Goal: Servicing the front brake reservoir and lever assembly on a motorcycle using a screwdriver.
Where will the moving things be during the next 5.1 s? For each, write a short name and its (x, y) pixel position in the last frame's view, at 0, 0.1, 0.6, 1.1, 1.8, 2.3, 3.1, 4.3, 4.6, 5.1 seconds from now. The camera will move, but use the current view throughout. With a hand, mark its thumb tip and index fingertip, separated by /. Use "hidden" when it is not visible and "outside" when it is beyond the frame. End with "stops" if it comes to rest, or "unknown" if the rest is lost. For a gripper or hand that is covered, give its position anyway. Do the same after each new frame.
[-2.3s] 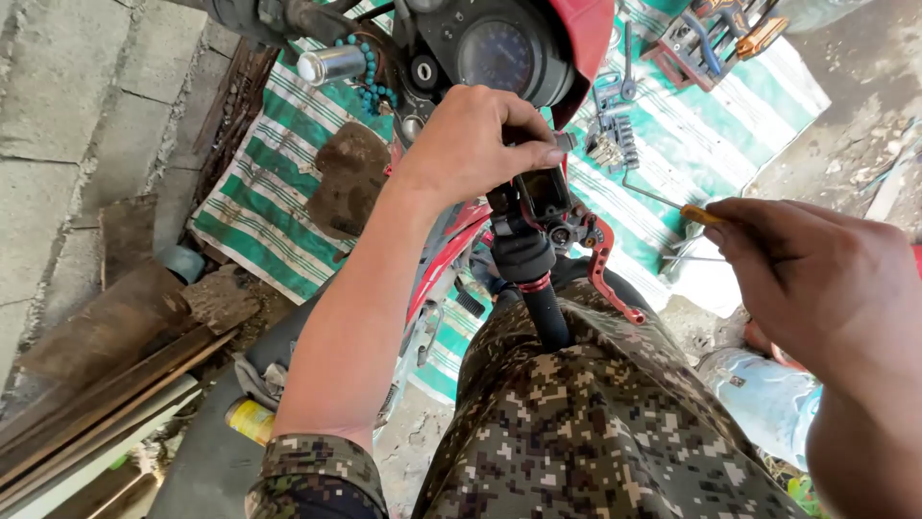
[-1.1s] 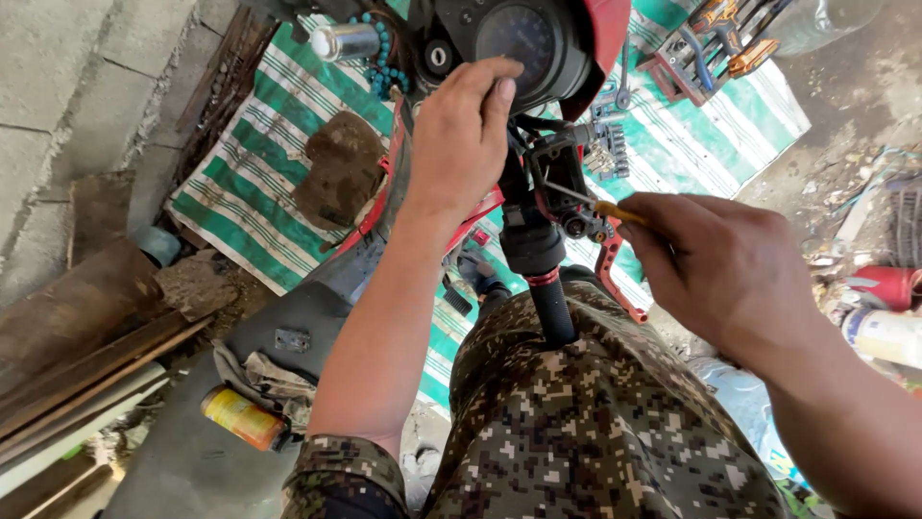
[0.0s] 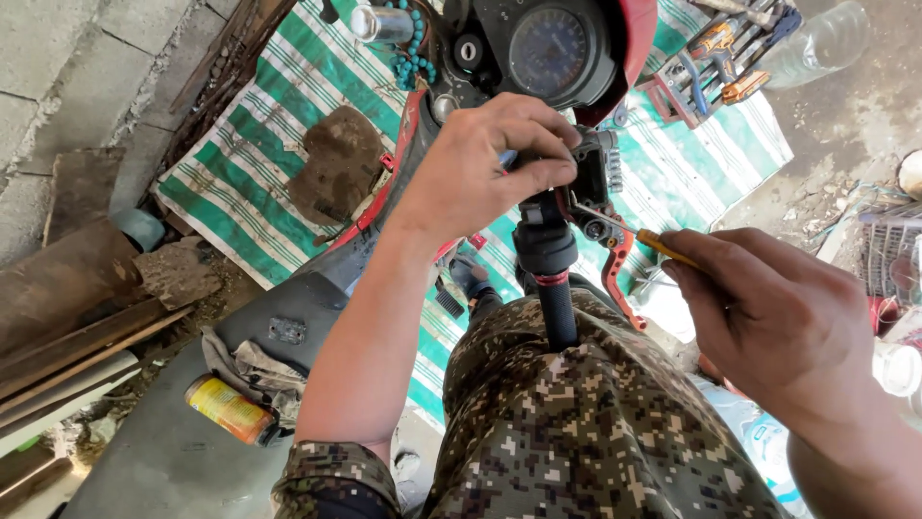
yellow-handled pick screwdriver: (655, 241) (658, 242) (663, 254) (633, 242) (621, 248) (627, 253) (618, 265) (643, 214) (650, 247) (633, 263)
left hand: (570, 168)/(574, 171) (566, 171)/(569, 173) (570, 224)/(577, 218) (546, 211)/(553, 209) (525, 204)/(544, 199) (531, 223)/(542, 224) (548, 200)/(542, 207) (495, 196)/(476, 183) (544, 216)/(535, 192) (526, 217)/(528, 202)
right hand: (675, 263)/(666, 238) (672, 263)/(667, 238) (679, 270)/(678, 252) (652, 262)/(647, 235) (628, 266)/(636, 240) (643, 276)/(638, 246) (637, 292)/(630, 270) (658, 228)/(651, 210) (666, 267)/(664, 242) (655, 283)/(649, 266)

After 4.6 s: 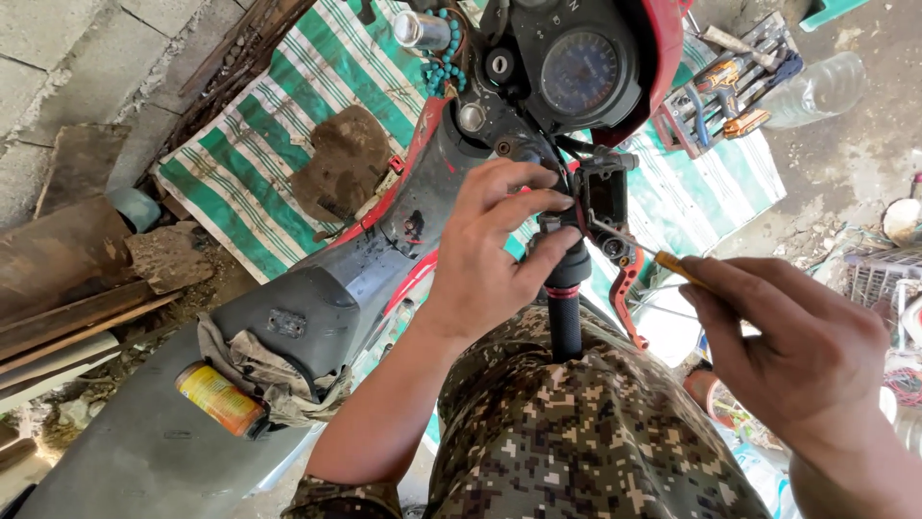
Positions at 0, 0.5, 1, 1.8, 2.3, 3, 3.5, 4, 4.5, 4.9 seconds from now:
yellow-handled pick screwdriver: (673, 265) (656, 280) (694, 259) (669, 194) (647, 194) (690, 199) (673, 229) (677, 196) (661, 162) (672, 155)
left hand: (572, 228)/(565, 204) (554, 227)/(558, 213) (368, 154)/(325, 135) (519, 209)/(503, 175) (512, 227)/(498, 198) (511, 252)/(493, 222) (537, 217)/(527, 197) (559, 227)/(545, 200) (569, 241)/(551, 212) (579, 248)/(556, 224)
right hand: (687, 286)/(687, 262) (676, 301)/(671, 284) (711, 277)/(706, 259) (679, 200)/(674, 198) (659, 197)/(656, 195) (718, 206)/(709, 194) (692, 241)/(685, 226) (702, 209)/(701, 195) (676, 140)/(679, 146) (684, 128)/(682, 132)

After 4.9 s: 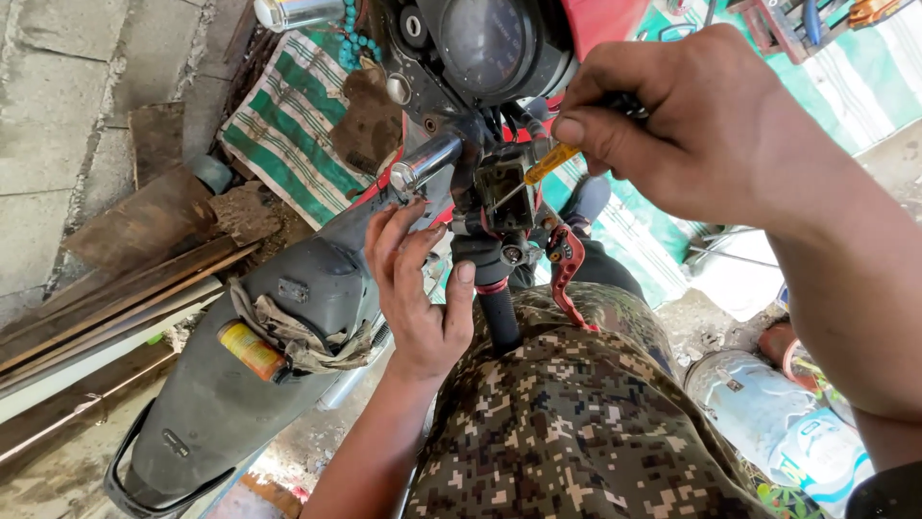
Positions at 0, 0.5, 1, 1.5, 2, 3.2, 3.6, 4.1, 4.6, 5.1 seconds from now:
yellow-handled pick screwdriver: (553, 159) (550, 134) (549, 142) (547, 128) (550, 112) (566, 140) (558, 154) (565, 155) (607, 176) (591, 193)
left hand: (463, 264)/(441, 237) (457, 274)/(435, 246) (460, 273)/(437, 239) (458, 268)/(437, 235) (461, 260)/(445, 236) (440, 265)/(422, 245) (432, 262)/(413, 244) (426, 264)/(412, 248) (430, 267)/(403, 229) (437, 291)/(471, 229)
right hand: (560, 126)/(571, 126) (562, 82)/(577, 98) (558, 91)/(573, 101) (558, 75)/(574, 92) (565, 50)/(594, 74) (579, 83)/(591, 95) (565, 105)/(579, 119) (568, 105)/(588, 119) (632, 149)/(640, 149) (623, 152)/(640, 215)

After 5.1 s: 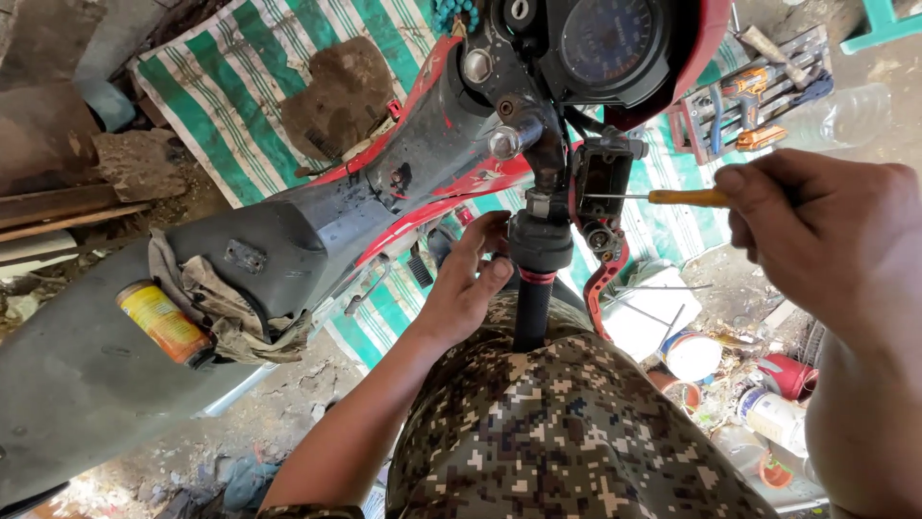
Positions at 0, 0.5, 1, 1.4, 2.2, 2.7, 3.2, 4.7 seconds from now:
yellow-handled pick screwdriver: (686, 198) (693, 208) (703, 217) (794, 259) (793, 349) (740, 346) (733, 338) (724, 343)
red brake lever: (594, 287) (594, 287) (593, 288) (593, 287) (635, 313) (616, 298) (676, 295) (700, 251)
motorcycle handlebar with black grips: (540, 244) (541, 243) (553, 247) (543, 241) (585, 258) (583, 234) (621, 243) (639, 222)
left hand: (505, 265)/(517, 217) (494, 277)/(523, 236) (553, 305)/(588, 273) (558, 297)/(605, 276) (593, 304)/(614, 273) (577, 287)/(607, 252) (609, 294)/(652, 246) (631, 277)/(679, 230)
right hand: (733, 166)/(729, 224) (740, 189)/(736, 217) (749, 208)/(739, 219) (862, 258)/(838, 271) (825, 350)/(810, 362) (766, 343)/(755, 358) (756, 332)/(747, 348) (748, 336)/(740, 350)

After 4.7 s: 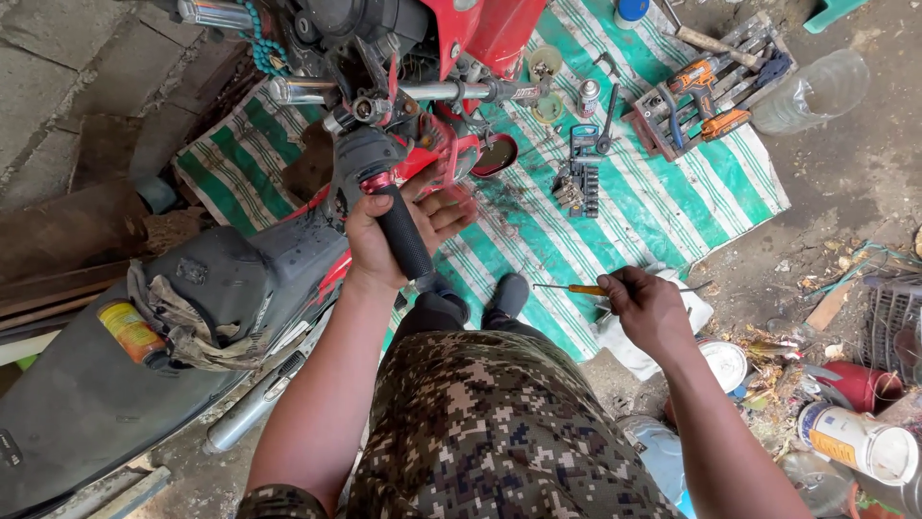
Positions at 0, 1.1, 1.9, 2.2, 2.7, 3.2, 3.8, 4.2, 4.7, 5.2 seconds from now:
yellow-handled pick screwdriver: (585, 290) (588, 291) (590, 292) (588, 292) (575, 271) (540, 265) (477, 262) (470, 269) (468, 265) (458, 271)
red brake lever: (442, 176) (451, 156) (419, 177) (462, 162) (454, 193) (441, 214) (441, 220) (431, 227) (426, 231) (421, 238)
motorcycle handlebar with black grips: (367, 154) (371, 140) (370, 135) (370, 136) (366, 158) (370, 181) (351, 184) (354, 190) stops
left hand: (380, 204)/(439, 167) (392, 190)/(443, 143) (394, 181)/(425, 169) (392, 187)/(448, 141) (391, 213)/(432, 166) (395, 234)/(416, 219) (416, 53)/(380, 4) (432, 70)/(399, 8) (434, 90)/(420, 46) (428, 84)/(399, 5)
right hand: (600, 277)/(607, 297) (601, 280)/(608, 297) (605, 283)/(613, 302) (601, 282)/(608, 301) (588, 278)/(584, 272) (518, 253)/(521, 255) (453, 255)/(453, 251) (445, 269)/(439, 268) (446, 265)/(435, 270) (442, 242)/(414, 263)

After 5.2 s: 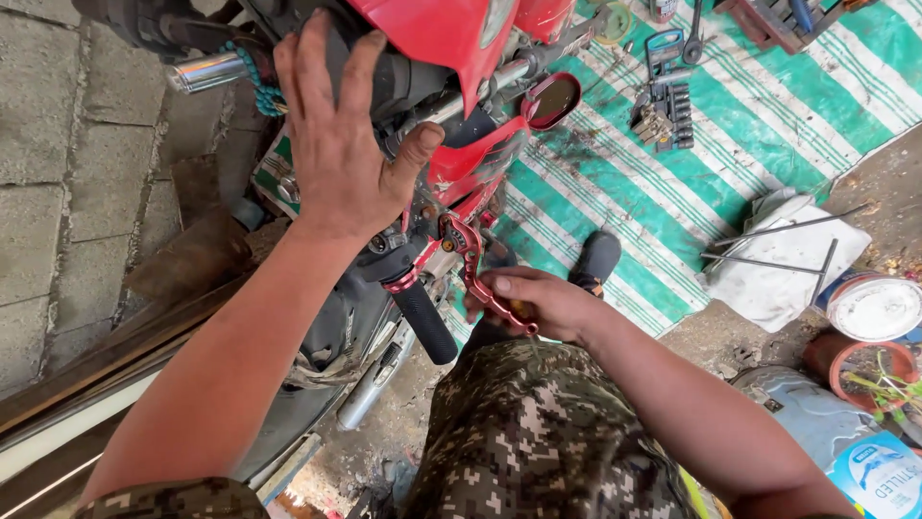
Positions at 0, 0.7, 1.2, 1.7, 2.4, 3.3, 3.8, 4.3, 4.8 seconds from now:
yellow-handled pick screwdriver: (520, 310) (448, 324) (451, 329) (455, 334) hidden hidden hidden hidden hidden
red brake lever: (473, 278) (458, 278) (433, 269) (452, 285) (450, 283) (454, 280) (445, 283) (442, 284) (451, 278)
motorcycle handlebar with black grips: (388, 258) (378, 279) (387, 270) (389, 271) (390, 269) (395, 267) (393, 270) stops
left hand: (434, 133)/(379, 34) (435, 177)/(412, 104) (438, 153)/(408, 79) (443, 164)/(414, 99) (445, 163)/(415, 98) (443, 139)/(410, 78) (445, 149)/(413, 94) (444, 154)/(414, 102) (441, 146)/(397, 80)
right hand: (495, 285)/(470, 303) (445, 299)/(407, 297) (407, 286)/(399, 308) (439, 304)/(407, 301) (423, 307)/(419, 324) (426, 300)/(401, 309) (410, 299)/(388, 307) (404, 300)/(388, 306) (412, 287)/(406, 322)

